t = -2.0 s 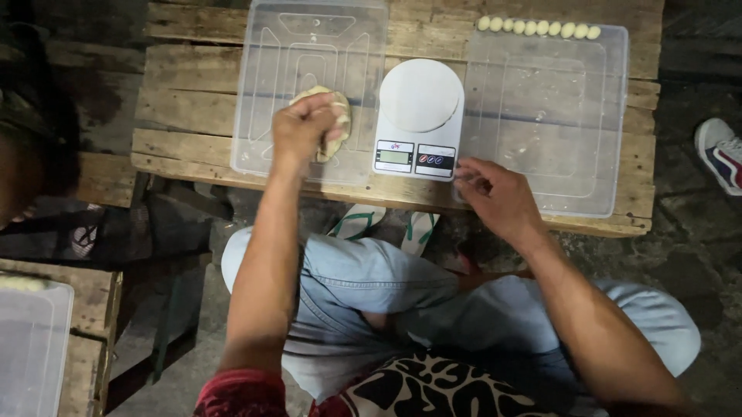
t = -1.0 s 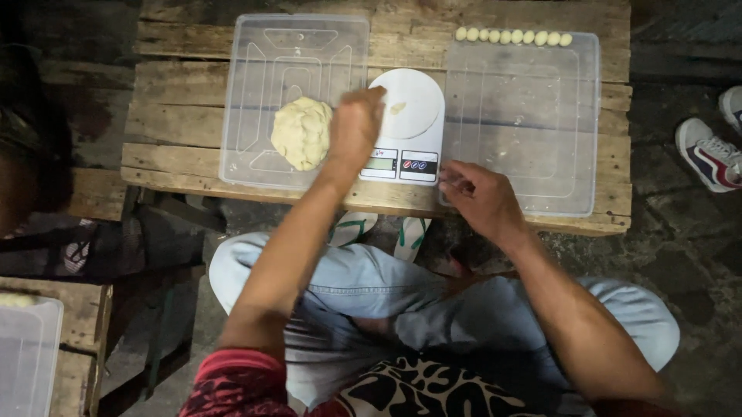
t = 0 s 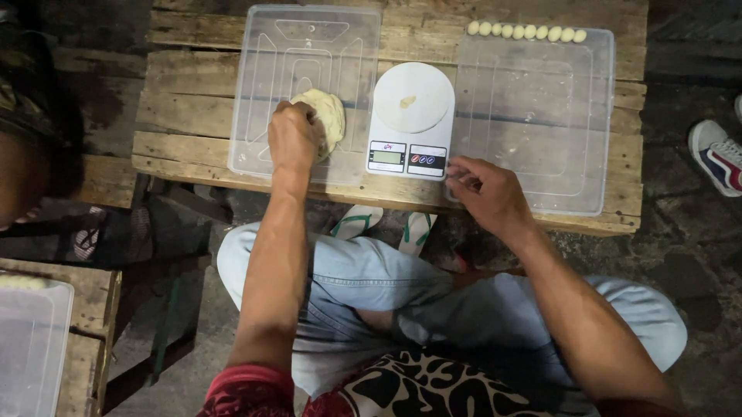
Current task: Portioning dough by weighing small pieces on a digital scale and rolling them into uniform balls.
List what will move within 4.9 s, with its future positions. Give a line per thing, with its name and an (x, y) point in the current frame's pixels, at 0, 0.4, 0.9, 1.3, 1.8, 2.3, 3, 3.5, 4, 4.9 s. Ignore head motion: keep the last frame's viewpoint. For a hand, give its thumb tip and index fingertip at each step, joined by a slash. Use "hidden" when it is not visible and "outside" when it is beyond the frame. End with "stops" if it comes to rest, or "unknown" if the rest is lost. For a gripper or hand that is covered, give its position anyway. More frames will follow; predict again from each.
left hand: (314, 125)/(311, 114) (314, 121)/(310, 115) (314, 100)/(310, 91) (402, 107)/(400, 96) (396, 114)/(401, 94) (304, 87)/(310, 85) (308, 124)/(303, 105) (314, 118)/(316, 114) (338, 95)/(333, 83) (387, 111)/(386, 94)

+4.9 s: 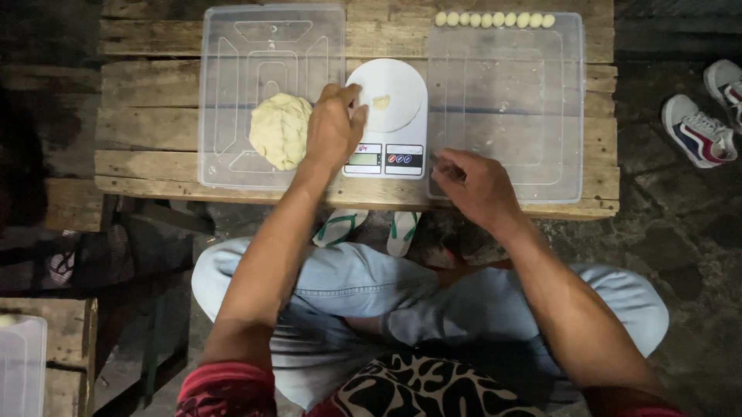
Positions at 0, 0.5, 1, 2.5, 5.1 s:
small dough piece: (380, 102) (390, 100) (421, 144) hidden hidden
left hand: (359, 107)/(356, 90) (387, 110)/(381, 99) (423, 156)/(422, 141) (443, 158)/(466, 167) (439, 154)/(418, 153)
right hand: (434, 173)/(437, 152) (439, 166)/(443, 148) (424, 147)/(425, 137) (448, 139)/(453, 98) (397, 174)/(397, 127)

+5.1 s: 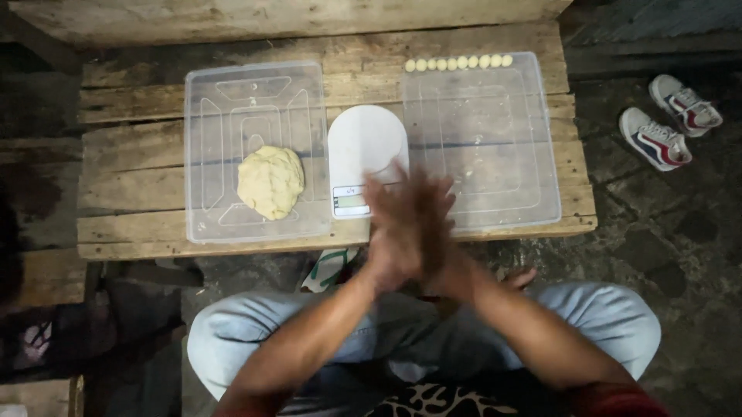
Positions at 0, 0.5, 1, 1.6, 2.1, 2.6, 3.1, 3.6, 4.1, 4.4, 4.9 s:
small dough piece: hidden hidden (392, 188) (390, 190) (410, 166) (409, 172) (405, 172) (513, 79) (525, 51) (515, 44) (513, 46)
left hand: (419, 192)/(399, 196) (367, 164)/(416, 153) (371, 154)/(418, 145) (366, 162)/(403, 146) (415, 185)/(406, 150) (419, 183)/(418, 160) (414, 180)/(411, 161) (440, 241)/(435, 232) (435, 243)/(435, 228) stops
right hand: (381, 225)/(374, 178) (385, 208)/(382, 160) (436, 171)/(425, 126) (391, 191)/(393, 173) (420, 167)/(425, 147) (425, 165)/(422, 155) (415, 169)/(418, 161) (519, 84)/(526, 73) (527, 60)/(535, 46) (524, 55)/(533, 37) (531, 63)/(531, 30)

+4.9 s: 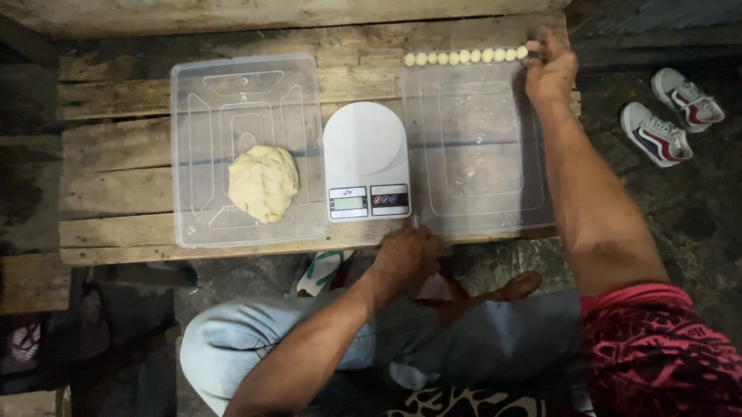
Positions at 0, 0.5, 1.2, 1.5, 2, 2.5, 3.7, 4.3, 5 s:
small dough piece: (522, 52) (517, 69) stops
small dough piece: hidden hidden hidden hidden hidden hidden (383, 223) (412, 196) (352, 170)
left hand: (433, 265)/(430, 248) (422, 249)/(416, 240) (233, 222)/(212, 206) (231, 210)/(207, 210) (231, 212)/(217, 211) (226, 213)/(219, 211) (382, 215)/(374, 195) (409, 196)/(403, 182) (349, 161)/(348, 152)
right hand: (537, 65)/(538, 30) (563, 44)/(580, 16) (418, 237)/(414, 215) (411, 245)/(407, 223) (405, 251)/(403, 226) (403, 251)/(400, 226) (397, 224)/(395, 199) (418, 198)/(420, 184) (420, 196)/(417, 189)

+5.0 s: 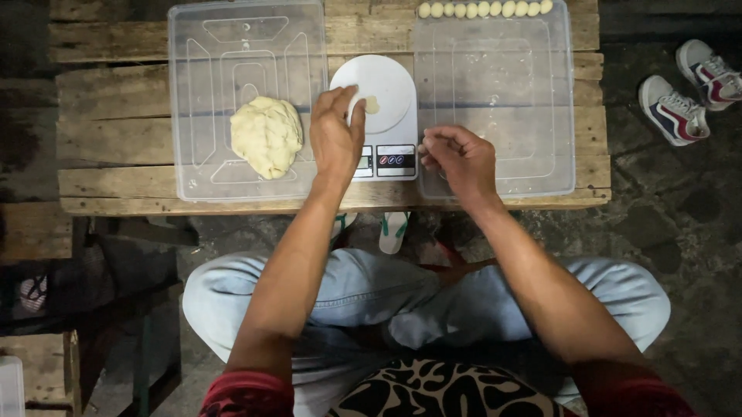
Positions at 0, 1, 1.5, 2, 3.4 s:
left hand: (363, 102)/(362, 94) (478, 191)/(476, 172) (349, 105)/(348, 97) (285, 121)/(283, 106) (326, 103)/(318, 90)
right hand: (429, 140)/(426, 135) (429, 157)/(422, 153) (449, 144)/(435, 141) (444, 145)/(429, 142) (436, 145)/(424, 142)

